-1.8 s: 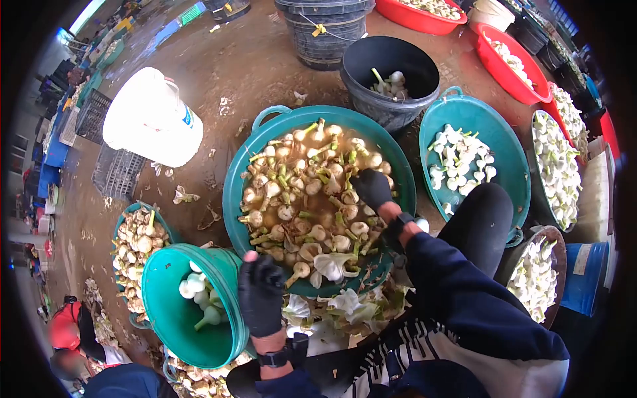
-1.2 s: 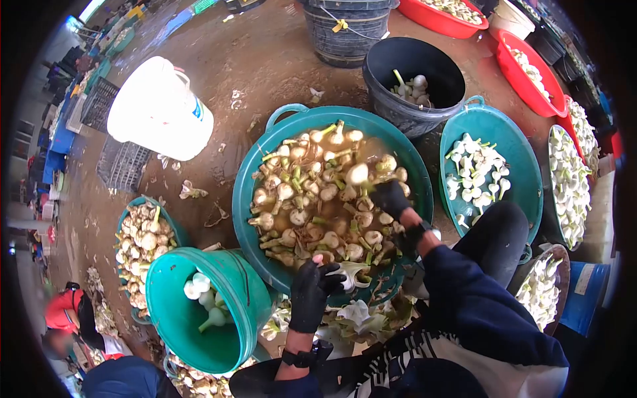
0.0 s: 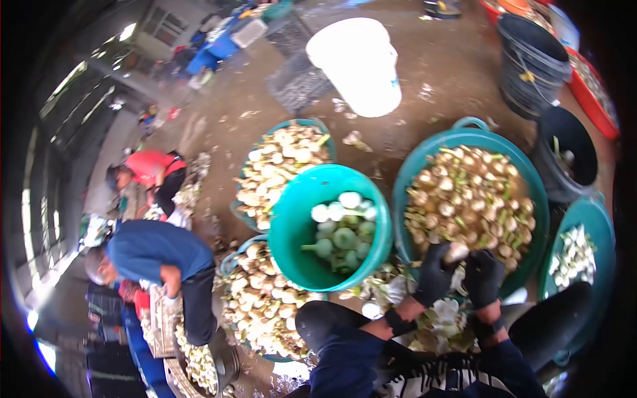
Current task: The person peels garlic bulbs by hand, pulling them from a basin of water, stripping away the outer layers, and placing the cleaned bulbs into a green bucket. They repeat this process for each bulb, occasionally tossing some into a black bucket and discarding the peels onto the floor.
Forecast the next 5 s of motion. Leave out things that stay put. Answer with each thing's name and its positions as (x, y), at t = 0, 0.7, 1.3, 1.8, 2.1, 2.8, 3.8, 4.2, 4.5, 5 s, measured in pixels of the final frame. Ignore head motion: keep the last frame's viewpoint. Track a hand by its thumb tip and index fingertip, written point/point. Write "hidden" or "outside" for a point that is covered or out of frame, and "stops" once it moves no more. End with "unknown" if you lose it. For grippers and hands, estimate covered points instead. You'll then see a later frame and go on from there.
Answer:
garlic bulb with stalk: (456, 253) (470, 274) (465, 269) (462, 274) (467, 283) (464, 278) (352, 214) hidden hidden hidden
garlic bulb with stalk: hidden hidden hidden hidden hidden hidden hidden (528, 204) (529, 221) (457, 249)
left hand: (455, 260)/(449, 244) (464, 284)/(469, 259) (460, 270)/(465, 250) (468, 287)/(463, 261) (468, 300)/(472, 271) (466, 291)/(469, 272) (348, 219)/(339, 196) (416, 228)/(421, 216) (448, 251)/(453, 242) (454, 261)/(449, 240)
right hand: (469, 259)/(471, 259) (483, 264)/(485, 268) (480, 275)/(480, 264) (473, 282)/(476, 282) (471, 280)/(472, 283) (470, 276)/(468, 278) (476, 276)/(479, 268) (516, 214)/(523, 218) (516, 232)/(518, 231) (474, 257)/(477, 246)

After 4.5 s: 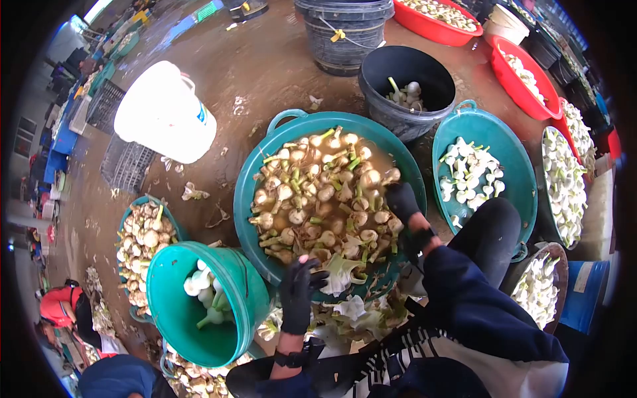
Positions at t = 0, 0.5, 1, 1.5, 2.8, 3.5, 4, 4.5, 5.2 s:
garlic bulb with stalk: (391, 177) (310, 271) (315, 274) (324, 276) (335, 293) (332, 285) (342, 291) (337, 285) (319, 285)
left hand: (305, 273)/(306, 260) (315, 282)/(299, 263) (322, 281)/(302, 267) (325, 286)/(311, 266) (329, 299)/(321, 273) (342, 293)/(326, 265) (349, 302)/(338, 273) (345, 293)/(336, 274) (324, 286)/(317, 270)
right hand: (382, 195)/(384, 192) (334, 265)/(332, 253) (336, 274)/(338, 271) (348, 265)/(353, 264) (374, 254)/(374, 252) (351, 284)/(352, 279) (350, 280)/(352, 275) (349, 275)/(352, 276) (338, 290)/(341, 276)

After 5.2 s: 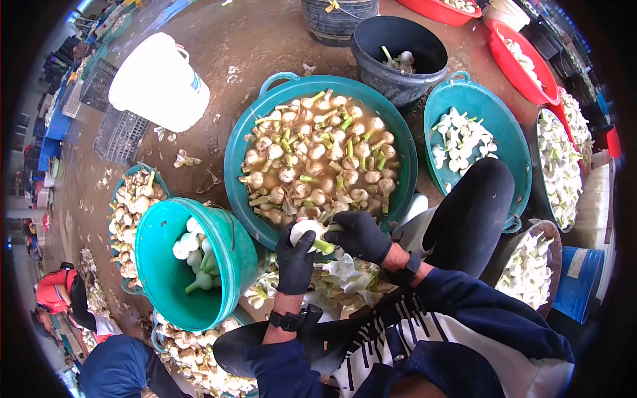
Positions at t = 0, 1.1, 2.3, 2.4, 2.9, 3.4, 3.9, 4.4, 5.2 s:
garlic bulb with stalk: hidden hidden (318, 180) (307, 205) (297, 214) (303, 219) (314, 219) (314, 225) (329, 235)
left hand: (311, 236)/(304, 220) (256, 222)/(252, 209) (308, 217)/(302, 205) (303, 218)/(298, 207) (304, 223)/(289, 209) (310, 227)/(296, 215) (314, 231)/(303, 213) (302, 228)/(302, 208) (337, 248)/(326, 219)
right hand: (326, 240)/(329, 227) (352, 135)/(362, 124) (316, 196)/(322, 165) (307, 219)/(311, 187) (314, 217)/(316, 208) (321, 217)/(324, 214) (334, 208)/(338, 212) (354, 203)/(346, 192) (337, 227)/(339, 222)

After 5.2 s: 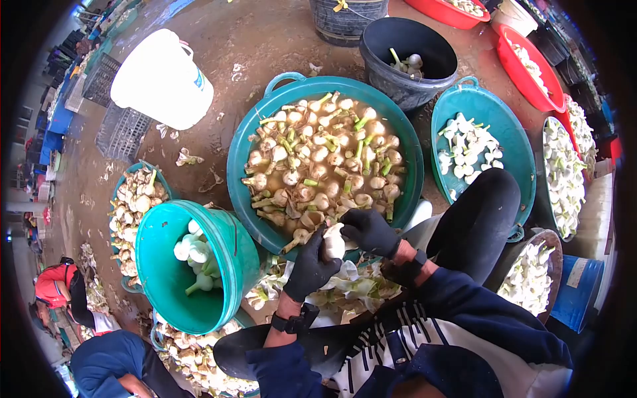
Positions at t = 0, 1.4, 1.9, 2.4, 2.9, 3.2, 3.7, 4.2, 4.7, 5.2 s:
garlic bulb with stalk: (333, 243) (326, 242) (309, 230) (375, 176) hidden hidden hidden hidden hidden hidden
garlic bulb with stalk: hidden hidden hidden hidden hidden hidden (348, 154) (307, 220) (316, 226) (322, 236)
left hand: (341, 257)/(331, 226) (336, 249)/(322, 222) (315, 237)/(308, 215) (350, 255)/(343, 250) (383, 297)/(380, 290) (382, 289)/(380, 282) (348, 241)/(336, 220) (309, 230)/(296, 215) (319, 236)/(306, 219) (313, 243)/(312, 221)
right hand: (342, 234)/(343, 230) (354, 228)/(345, 225) (353, 288)/(347, 268) (369, 184)/(371, 165) (373, 126)/(381, 124) (363, 128)/(374, 130) (347, 165)/(355, 143) (325, 226)/(324, 212) (334, 226)/(335, 220) (372, 195)/(371, 190)

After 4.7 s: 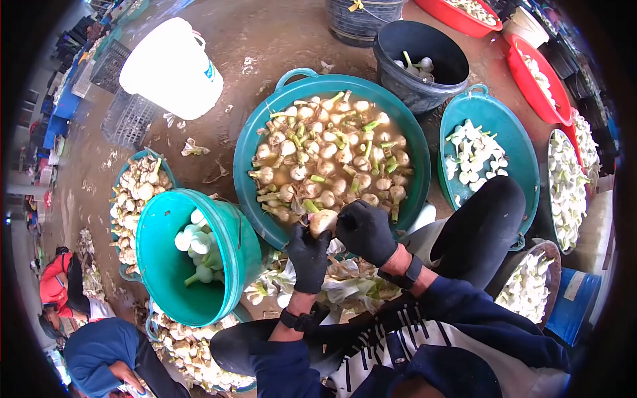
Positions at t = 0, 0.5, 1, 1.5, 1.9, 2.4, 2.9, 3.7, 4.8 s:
garlic bulb with stalk: (322, 223) (328, 233) (335, 236) (336, 230) (332, 236) (332, 240) (436, 86) (411, 59) (411, 59)
left hand: (325, 233)/(313, 215) (320, 239)/(321, 217) (349, 245)/(333, 220) (345, 241)/(336, 226) (331, 239)/(332, 223) (330, 237)/(332, 231) (385, 287)/(381, 275) (361, 245)/(360, 231) (331, 231)/(316, 217)
right hand: (342, 223)/(344, 217) (380, 195)/(379, 190) (353, 237)/(349, 230) (356, 227)/(354, 226) (358, 223)/(353, 229) (348, 247)/(348, 234) (452, 103)/(451, 99) (375, 136)/(377, 129) (344, 225)/(344, 221)

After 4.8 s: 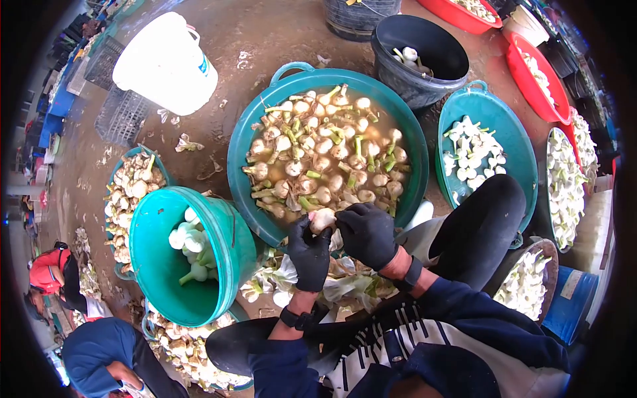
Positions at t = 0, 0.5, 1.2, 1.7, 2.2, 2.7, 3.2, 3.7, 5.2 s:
garlic bulb with long green stalk: (321, 221) (334, 233) (333, 232) (336, 233) (348, 243) (343, 240) (330, 236) (336, 235) (380, 186)
left hand: (327, 229)/(312, 214) (331, 238)/(323, 216) (341, 239)/(330, 214) (342, 239)/(338, 221) (355, 259)/(349, 225) (350, 249)/(340, 219) (327, 246)/(329, 222) (343, 242)/(338, 222) (361, 254)/(347, 223)
right hand: (341, 223)/(341, 219) (368, 207)/(367, 204) (350, 232)/(349, 224) (354, 234)/(353, 229) (353, 231)/(358, 228) (355, 229)/(356, 228) (369, 216)/(372, 213) (355, 239)/(356, 233) (379, 192)/(377, 177)

